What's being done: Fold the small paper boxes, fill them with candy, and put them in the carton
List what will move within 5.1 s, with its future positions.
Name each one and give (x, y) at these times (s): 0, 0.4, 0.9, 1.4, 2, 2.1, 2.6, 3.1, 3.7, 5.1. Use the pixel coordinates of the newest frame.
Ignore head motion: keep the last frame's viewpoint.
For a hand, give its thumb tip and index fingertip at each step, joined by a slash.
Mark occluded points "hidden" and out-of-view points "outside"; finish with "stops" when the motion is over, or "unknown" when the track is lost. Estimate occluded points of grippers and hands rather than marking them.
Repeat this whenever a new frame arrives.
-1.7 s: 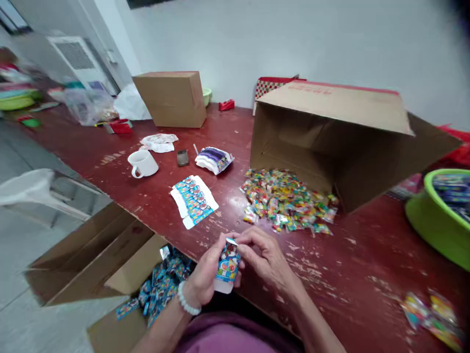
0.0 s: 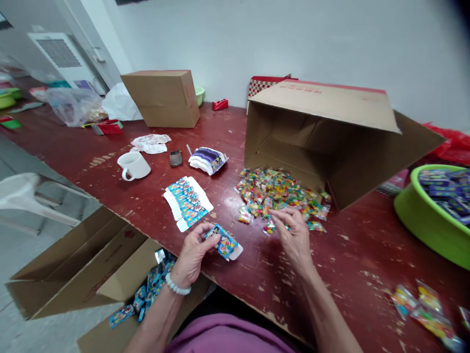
small blue printed paper box: (224, 242) (232, 250) (235, 256) (225, 258) (228, 263) (228, 263) (227, 264) (223, 262) hidden hidden
small blue printed paper box: (195, 215) (195, 215) (195, 215) (195, 215) (195, 215) (195, 215) (195, 215) (195, 215) (190, 217) (205, 263)
clear packet of colorful candy: (269, 227) (251, 235) hidden hidden hidden hidden hidden hidden hidden hidden
left hand: (222, 235)/(216, 229) (233, 262)/(234, 239) (245, 272)/(247, 237) (229, 236)/(233, 237) (228, 234)/(240, 235) (231, 238)/(238, 235) (231, 239)/(240, 239) (220, 235)/(229, 232) (160, 260)/(157, 247) (222, 259)/(225, 258)
right hand: (275, 216)/(270, 213) (255, 226)/(256, 228) (240, 240)/(237, 243) (238, 246)/(235, 251) (237, 251)/(234, 252) (237, 250)/(236, 250) (235, 247)/(233, 250) (225, 273)/(221, 240) (198, 217)/(208, 207) unknown

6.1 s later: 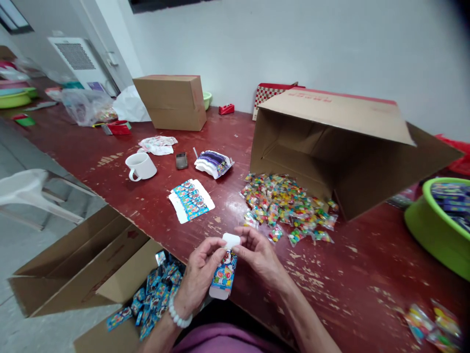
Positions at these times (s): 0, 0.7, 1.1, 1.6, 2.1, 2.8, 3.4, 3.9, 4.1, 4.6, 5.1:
small blue printed paper box: (225, 269) (219, 271) (218, 271) (220, 271) (216, 253) (223, 251) (233, 269) (221, 265) (221, 268) (219, 272) (222, 274)
clear packet of colorful candy: (275, 233) (275, 233) (275, 233) (275, 233) (275, 233) (249, 248) hidden hidden hidden hidden hidden
left hand: (227, 249)/(227, 244) (218, 240)/(235, 240) (216, 243)/(233, 238) (226, 245)/(233, 236) (224, 247)/(215, 231) (220, 247)/(211, 242) (240, 276)/(243, 254) (224, 240)/(231, 244) (225, 243)/(228, 238) (218, 240)/(231, 235) (221, 240)/(240, 240)
right hand: (232, 246)/(233, 237) (224, 250)/(224, 249) (224, 249)/(228, 254) (231, 255)/(223, 256) (274, 234)/(275, 224) (253, 239)/(254, 237) (248, 239)/(243, 233) (238, 253)/(241, 236) (235, 255)/(232, 255) (232, 255)/(231, 257) (230, 254)/(232, 261)

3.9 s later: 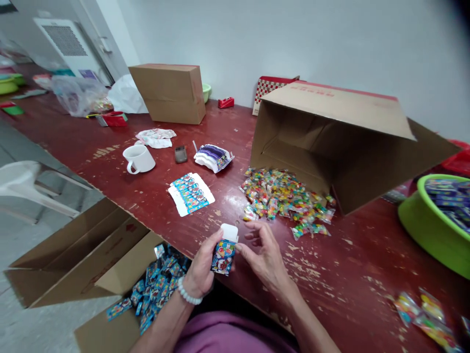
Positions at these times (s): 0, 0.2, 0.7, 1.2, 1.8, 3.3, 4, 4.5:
small blue printed paper box: (223, 255) (224, 257) (222, 262) (226, 263) (213, 259) hidden hidden hidden
small blue printed paper box: (197, 203) (197, 203) (197, 203) (197, 203) (197, 203) (218, 261) (223, 253) (232, 248)
left hand: (225, 231)/(232, 236) (226, 235)/(229, 230) (219, 232)/(232, 227) (222, 232)/(240, 232) (215, 235)/(220, 231) (224, 270)/(234, 261) (239, 253)/(236, 259) (233, 247)/(227, 226)
right hand: (239, 244)/(242, 228) (236, 246)/(234, 246) (234, 246)/(232, 248) (231, 245)/(234, 252) (217, 273)/(212, 238) (228, 238)/(226, 238) (232, 243)/(226, 247) (240, 237)/(239, 231)

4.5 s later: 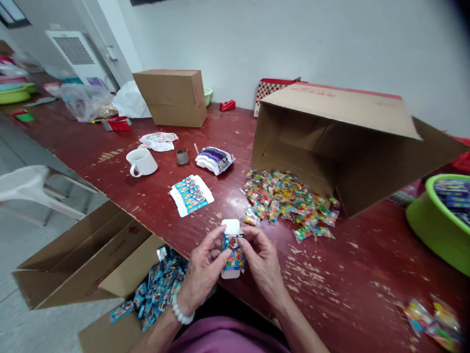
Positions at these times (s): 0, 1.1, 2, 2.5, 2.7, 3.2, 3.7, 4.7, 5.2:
small blue printed paper box: (232, 251) (224, 267) (223, 266) (211, 243) (211, 238) (230, 271) (232, 260) (225, 263) (223, 267)
clear packet of colorful candy: (251, 218) (251, 218) (251, 218) (247, 226) (238, 236) (240, 250) hidden hidden hidden
left hand: (233, 250)/(227, 228) (222, 237)/(237, 238) (227, 239)/(234, 233) (216, 238)/(210, 225) (212, 233)/(206, 226) (238, 280)/(244, 258) (234, 271)/(243, 255) (229, 240)/(235, 231) (229, 239)/(237, 235)
right hand: (241, 240)/(240, 234) (230, 248)/(232, 250) (234, 243)/(228, 243) (250, 229)/(251, 231) (243, 234)/(242, 236) (244, 247)/(238, 241) (250, 247)/(235, 239) (235, 249)/(238, 235) (233, 255)/(230, 255)

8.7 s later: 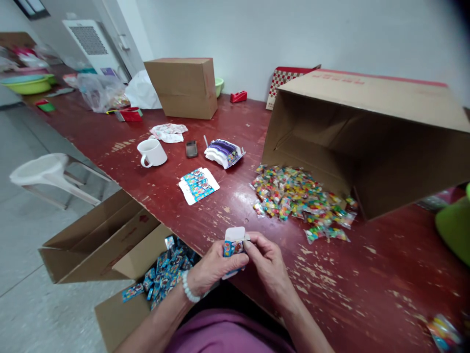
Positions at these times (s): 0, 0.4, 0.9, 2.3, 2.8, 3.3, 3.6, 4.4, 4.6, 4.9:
small blue printed paper box: (233, 252) (241, 248) (238, 263) (234, 262) (237, 260) (235, 264) (237, 248) (236, 246) (242, 260) (244, 256)
clear packet of colorful candy: hidden hidden hidden hidden hidden hidden (267, 207) (259, 229) (256, 236) (253, 244)
left hand: (250, 258)/(250, 254) (241, 247)/(235, 226) (243, 245)/(241, 247) (234, 234)/(251, 243) (239, 232)/(253, 249) (240, 235)/(247, 232) (247, 244)/(244, 231) (239, 255)/(234, 233) (252, 275)/(253, 247) (252, 273)/(258, 242)
right hand: (245, 241)/(239, 241) (251, 237)/(252, 229) (247, 242)/(246, 233) (241, 246)/(238, 248) (245, 241)/(242, 243) (244, 246)/(237, 243) (263, 209)/(263, 198) (269, 225)/(270, 225) (265, 230)/(265, 231) (258, 239)/(255, 240)

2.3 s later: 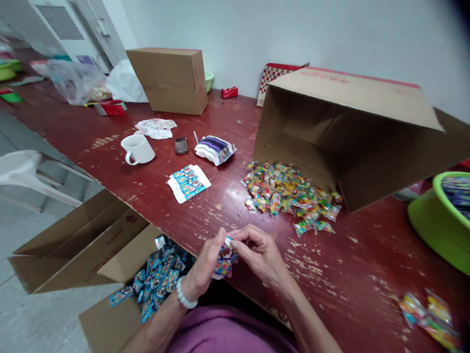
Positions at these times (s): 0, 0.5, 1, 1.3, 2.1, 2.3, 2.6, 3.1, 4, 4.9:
small blue printed paper box: (225, 259) (228, 258) (226, 261) (228, 245) (228, 242) (234, 257) (235, 253) (225, 253) (228, 258) (211, 256)
clear packet of colorful candy: hidden hidden hidden (258, 204) (250, 225) (247, 233) (244, 241) hidden hidden hidden
left hand: (225, 232)/(243, 240) (231, 229)/(245, 245) (232, 232)/(239, 229) (238, 241)/(235, 228) (231, 252)/(226, 231) (243, 271)/(245, 243) (244, 269)/(249, 238) (228, 229)/(233, 232) (228, 229)/(243, 229) (211, 228)/(219, 226)
right hand: (232, 243)/(230, 245) (236, 238)/(234, 240) (236, 243)/(229, 241) (254, 205)/(254, 194) (260, 221)/(260, 221) (255, 226)/(256, 227) (249, 236)/(246, 237) (239, 244)/(236, 244) (231, 244)/(233, 241) (208, 274)/(208, 233)

